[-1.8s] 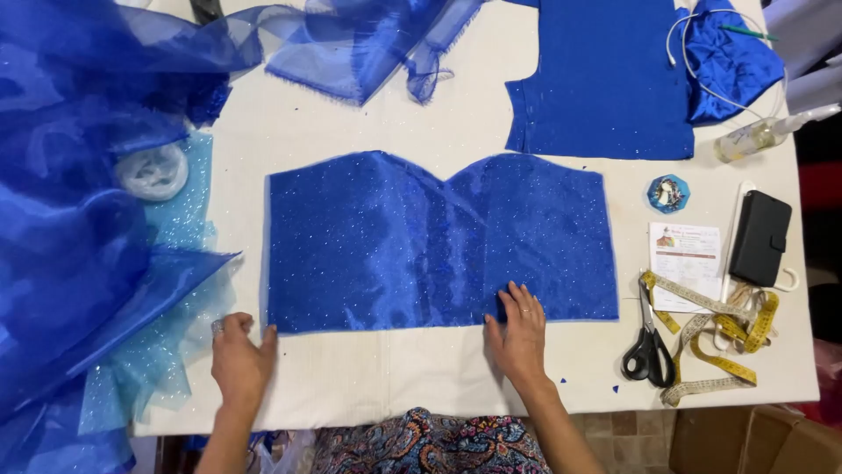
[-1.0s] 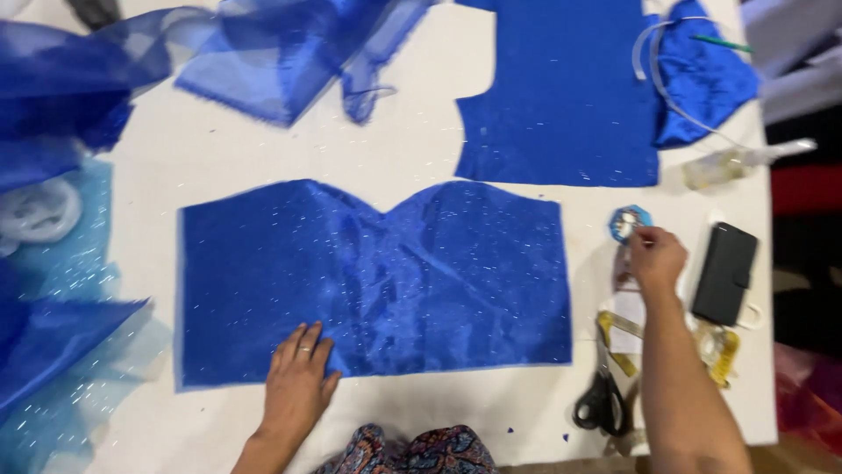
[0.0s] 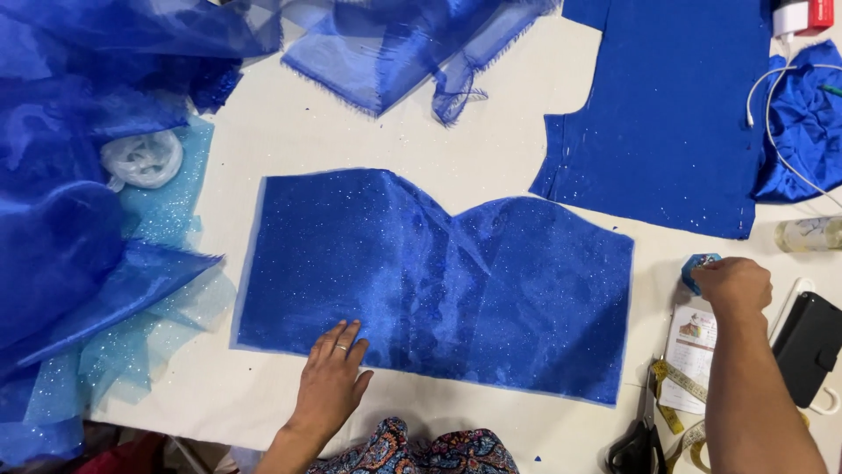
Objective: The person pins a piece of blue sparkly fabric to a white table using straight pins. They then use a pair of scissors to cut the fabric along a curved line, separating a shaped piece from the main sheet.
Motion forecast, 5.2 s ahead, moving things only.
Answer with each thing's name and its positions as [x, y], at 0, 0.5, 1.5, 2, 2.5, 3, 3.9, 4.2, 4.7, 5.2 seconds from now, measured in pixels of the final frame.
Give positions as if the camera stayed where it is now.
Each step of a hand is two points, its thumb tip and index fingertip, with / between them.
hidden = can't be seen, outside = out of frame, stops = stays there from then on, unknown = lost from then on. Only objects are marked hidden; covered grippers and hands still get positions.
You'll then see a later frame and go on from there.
straight pin: hidden hidden hidden hidden [310, 330] [259, 340] [261, 337] [262, 337] stops
left hand: [371, 373]/[365, 341] [367, 378]/[365, 349] [315, 407]/[310, 378] [266, 394]/[253, 371] [235, 354]/[217, 338] [231, 342]/[220, 340] [239, 337]/[225, 333] [238, 336]/[225, 330] [242, 339]/[232, 341] [250, 334]/[242, 334]

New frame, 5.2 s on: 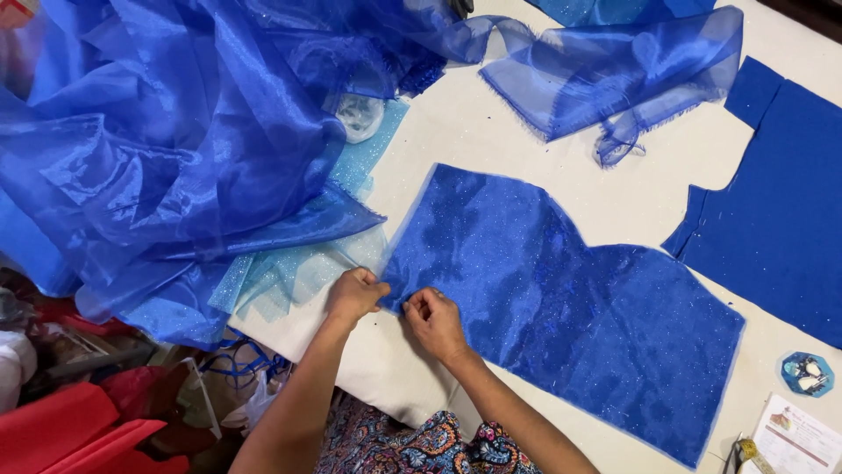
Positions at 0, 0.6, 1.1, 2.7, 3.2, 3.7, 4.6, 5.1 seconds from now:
sparkly blue bodice fabric piece: [562, 312] [560, 313] [564, 311] [543, 292] stops
right hand: [406, 307]/[411, 308] [407, 305]/[409, 309] [407, 303]/[410, 308] [730, 365]/[735, 362] [800, 373]/[808, 376] [810, 374]/[805, 378] [821, 375]/[821, 370] [763, 465]/[760, 462]

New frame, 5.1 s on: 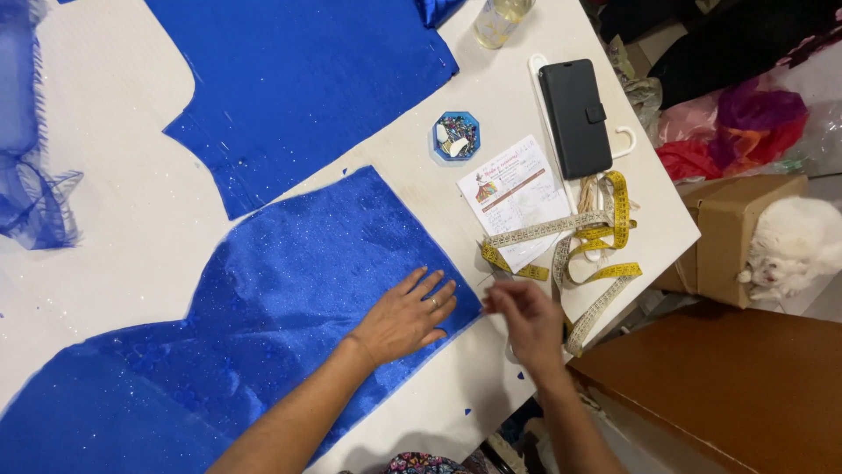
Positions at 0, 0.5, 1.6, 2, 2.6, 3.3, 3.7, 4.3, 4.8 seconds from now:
straight pin: [484, 303] [464, 312] [463, 313] [464, 320] [467, 316] [465, 311] [462, 309] stops
left hand: [448, 335]/[456, 299] [443, 337]/[454, 299] [450, 312]/[454, 299] [474, 261]/[478, 255] [465, 276]/[474, 270] [473, 271]/[480, 266] [476, 270]/[481, 266] [472, 270]/[477, 268] [473, 280]/[483, 269]
right hand: [495, 291]/[494, 285] [471, 314]/[468, 309] [463, 321]/[469, 320] [467, 321]/[473, 322] [469, 323]/[474, 326] [470, 319]/[473, 322] [467, 315]/[470, 317] [465, 310]/[466, 311] [461, 310]/[463, 306]

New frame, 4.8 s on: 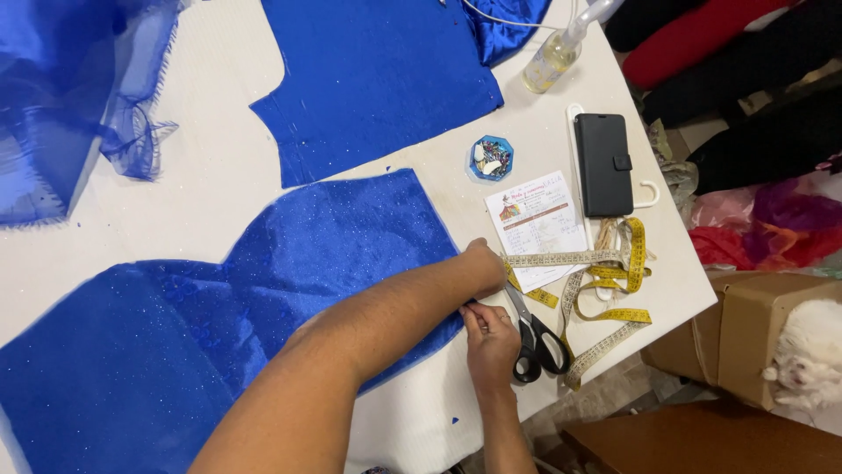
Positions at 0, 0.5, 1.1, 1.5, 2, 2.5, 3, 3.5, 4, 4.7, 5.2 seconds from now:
left hand: [480, 291]/[492, 285] [436, 282]/[434, 252] [439, 265]/[427, 221] [434, 250]/[421, 203] [431, 247]/[419, 198] [431, 250]/[419, 200] [400, 186]/[412, 165] [399, 177]/[400, 169] [408, 184]/[409, 171] stops
right hand: [464, 310]/[466, 307] [455, 299]/[479, 287] [461, 296]/[476, 292] [440, 255]/[432, 227] [498, 151]/[500, 145] [487, 168]/[485, 163] [420, 201]/[420, 198] [411, 204]/[411, 203] [411, 206]/[415, 210] stops

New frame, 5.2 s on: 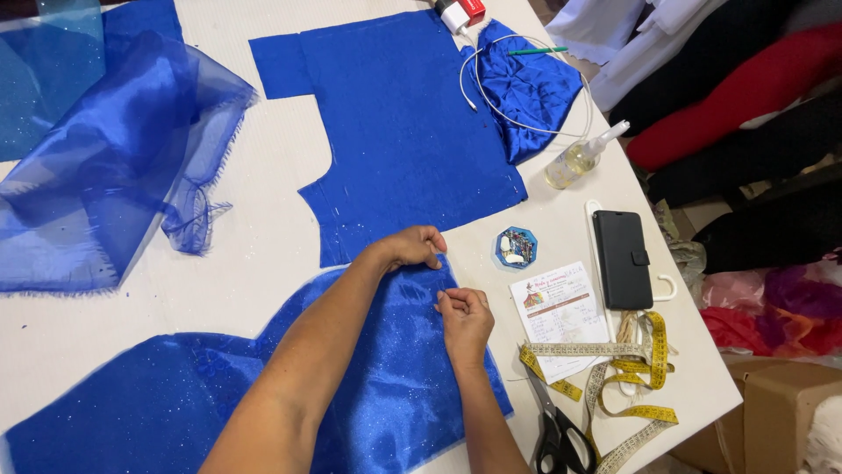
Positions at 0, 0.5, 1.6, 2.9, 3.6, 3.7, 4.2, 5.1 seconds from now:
black-handled scissors: [554, 425] [554, 425] [554, 425] [554, 425] [554, 425] [554, 425] [547, 430] outside
sparkly blue bodice fabric piece: [271, 398] [272, 397] [277, 421] stops
left hand: [438, 268]/[443, 250] [440, 272]/[445, 252] [374, 370]/[352, 325] outside outside outside outside outside
right hand: [441, 294]/[445, 294] [444, 288]/[444, 293] [384, 341]/[383, 318] [273, 440]/[287, 387] [429, 459]/[432, 426] [489, 463]/[489, 436] outside/[571, 449] outside

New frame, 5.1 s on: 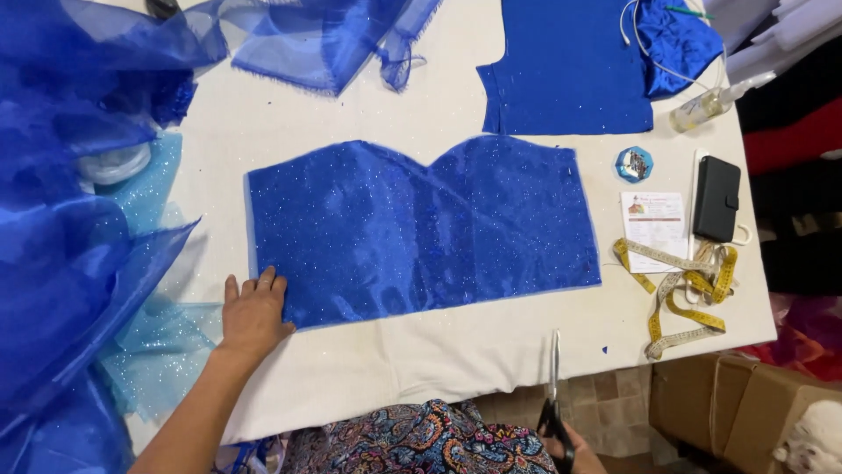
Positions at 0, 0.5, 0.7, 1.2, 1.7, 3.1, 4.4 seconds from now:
black-handled scissors: [553, 402] [516, 390] [501, 385] [460, 372] [458, 372] [458, 371] [454, 365]
left hand: [293, 327]/[281, 280] [398, 277]/[384, 238] [403, 263]/[385, 220] [385, 250]/[369, 205] stops

